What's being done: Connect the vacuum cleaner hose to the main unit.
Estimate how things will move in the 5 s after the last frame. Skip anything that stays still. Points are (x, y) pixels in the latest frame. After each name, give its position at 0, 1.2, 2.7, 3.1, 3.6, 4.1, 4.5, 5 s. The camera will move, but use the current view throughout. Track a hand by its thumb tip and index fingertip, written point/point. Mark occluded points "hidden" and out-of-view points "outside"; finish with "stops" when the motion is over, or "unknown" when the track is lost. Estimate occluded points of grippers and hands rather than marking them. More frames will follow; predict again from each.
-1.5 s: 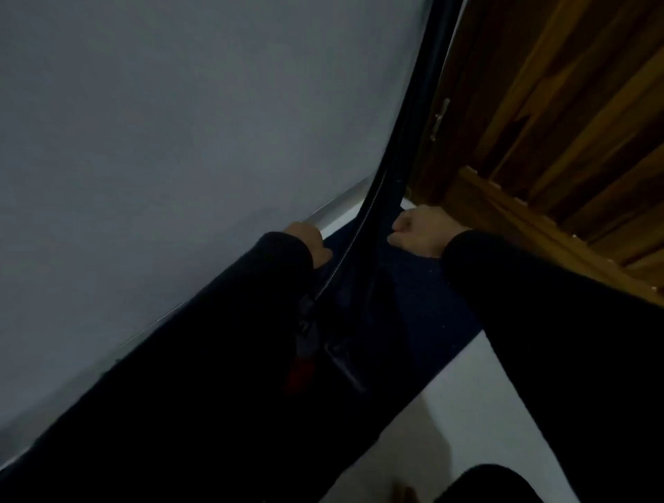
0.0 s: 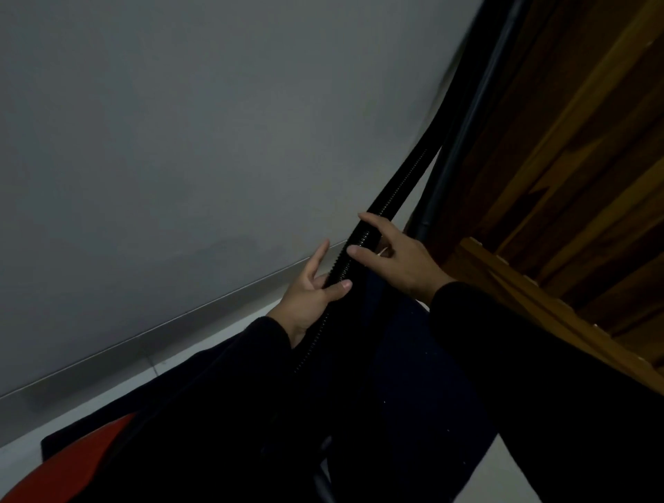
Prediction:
red and black vacuum cleaner body: (114, 467) outside hidden hidden hidden hidden hidden hidden
black vacuum hose and wand with floor nozzle: (436, 171) (408, 218) hidden hidden hidden hidden hidden hidden
left hand: (349, 287)/(331, 242) outside/(202, 421) unknown
right hand: (350, 246)/(358, 209) (336, 274)/(345, 245) unknown

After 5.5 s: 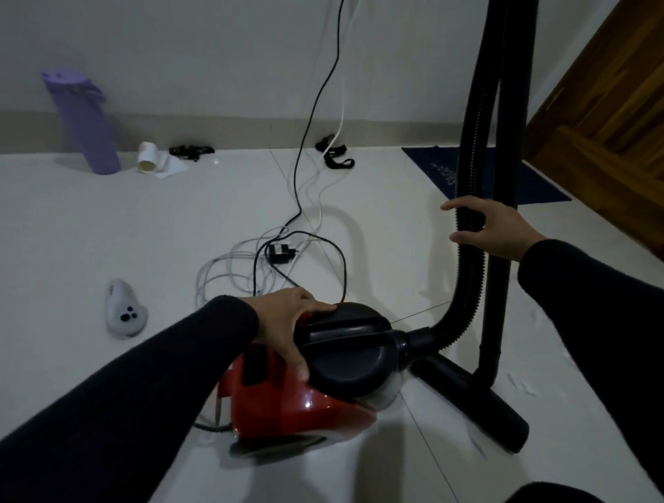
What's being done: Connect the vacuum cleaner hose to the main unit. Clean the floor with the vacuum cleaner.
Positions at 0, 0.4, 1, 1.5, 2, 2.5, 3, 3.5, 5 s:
red and black vacuum cleaner body: (309, 379) (304, 377) (305, 377) (314, 357) stops
black vacuum hose and wand with floor nozzle: (498, 171) (488, 183) (467, 176) (456, 163) (424, 149) (422, 215) (493, 169) hidden outside
left hand: (306, 380)/(338, 307) (242, 378)/(316, 307) (245, 375)/(316, 307) (363, 228)/(420, 165) (418, 168)/(465, 129) (434, 208)/(437, 169) unknown
right hand: (447, 239)/(438, 208) (442, 240)/(433, 213) (423, 245)/(409, 214) (427, 253)/(422, 185) (452, 221)/(462, 193) (478, 225)/(510, 242) (511, 188)/(521, 255) (372, 281)/(417, 358) (662, 269)/(660, 294)

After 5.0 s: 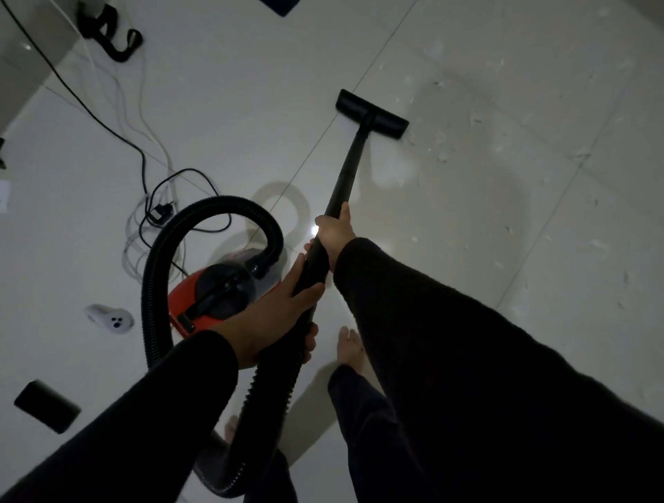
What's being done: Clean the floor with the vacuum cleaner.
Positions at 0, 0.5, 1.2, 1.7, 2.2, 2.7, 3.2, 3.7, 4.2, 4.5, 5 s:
black vacuum hose and wand with floor nozzle: (313, 268) (325, 194) (357, 101) (422, 29) outside outside outside outside outside outside outside
left hand: (329, 285)/(320, 241) (333, 197)/(326, 165) (368, 82)/(362, 60) (451, 12)/outside outside outside outside outside outside outside outside
right hand: (317, 220)/(343, 203) (327, 157)/(354, 153) (366, 70)/(389, 73) (424, 2)/(445, 12) outside outside outside outside outside outside outside/(543, 5)

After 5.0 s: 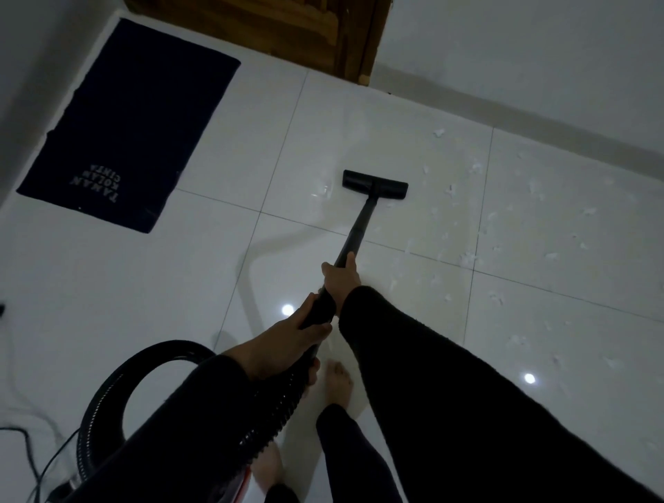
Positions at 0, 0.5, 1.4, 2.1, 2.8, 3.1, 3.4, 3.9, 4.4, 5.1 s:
black vacuum hose and wand with floor nozzle: (322, 309) (278, 388) outside outside outside outside outside outside outside outside
left hand: (334, 319)/(331, 285) (275, 428)/(279, 374) outside outside outside outside outside outside outside outside
right hand: (322, 268)/(350, 253) (284, 331)/(311, 313) (269, 483)/(306, 442) outside outside outside outside outside outside outside

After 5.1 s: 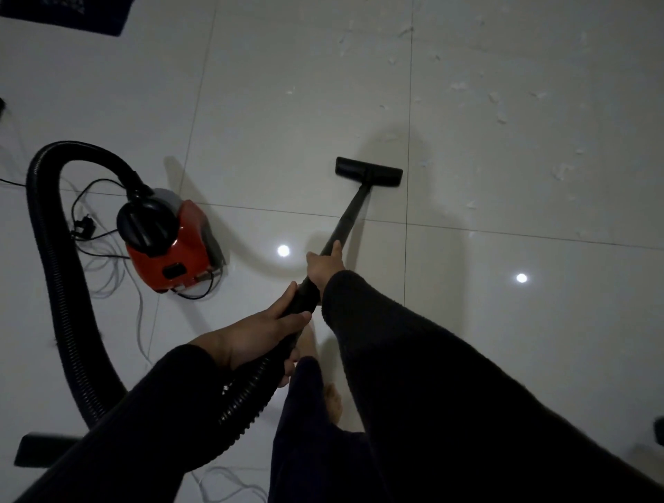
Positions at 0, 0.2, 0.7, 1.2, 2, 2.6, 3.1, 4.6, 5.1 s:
black vacuum hose and wand with floor nozzle: (305, 298) (312, 268) (334, 201) (351, 126) (343, 44) outside outside outside outside
left hand: (310, 314)/(296, 274) (319, 276)/(305, 243) (345, 197)/(329, 171) (366, 109)/(344, 92) (353, 18)/(335, 4) outside outside outside outside
right hand: (308, 257)/(335, 244) (316, 233)/(341, 218) (330, 167)/(353, 157) (341, 99)/(361, 93) (336, 28)/(358, 27) outside outside outside outside

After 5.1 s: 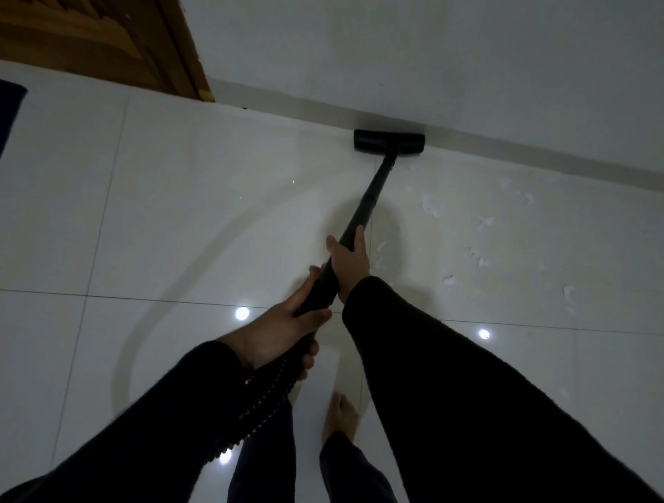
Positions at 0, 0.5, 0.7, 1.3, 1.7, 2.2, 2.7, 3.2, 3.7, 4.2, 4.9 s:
black vacuum hose and wand with floor nozzle: (325, 290) (367, 322) (382, 343) (378, 405) (352, 466) outside outside outside outside outside outside
left hand: (331, 308)/(319, 262) (393, 354)/(370, 299) (410, 378)/(385, 320) (407, 457)/(383, 387) outside/(349, 456) outside outside outside outside outside outside
right hand: (327, 239)/(358, 226) (359, 277)/(382, 255) (372, 294)/(393, 269) (372, 350)/(395, 319) (349, 404)/(375, 368) (314, 456)/(348, 412) (326, 487)/(355, 440) outside/(367, 502) outside outside outside

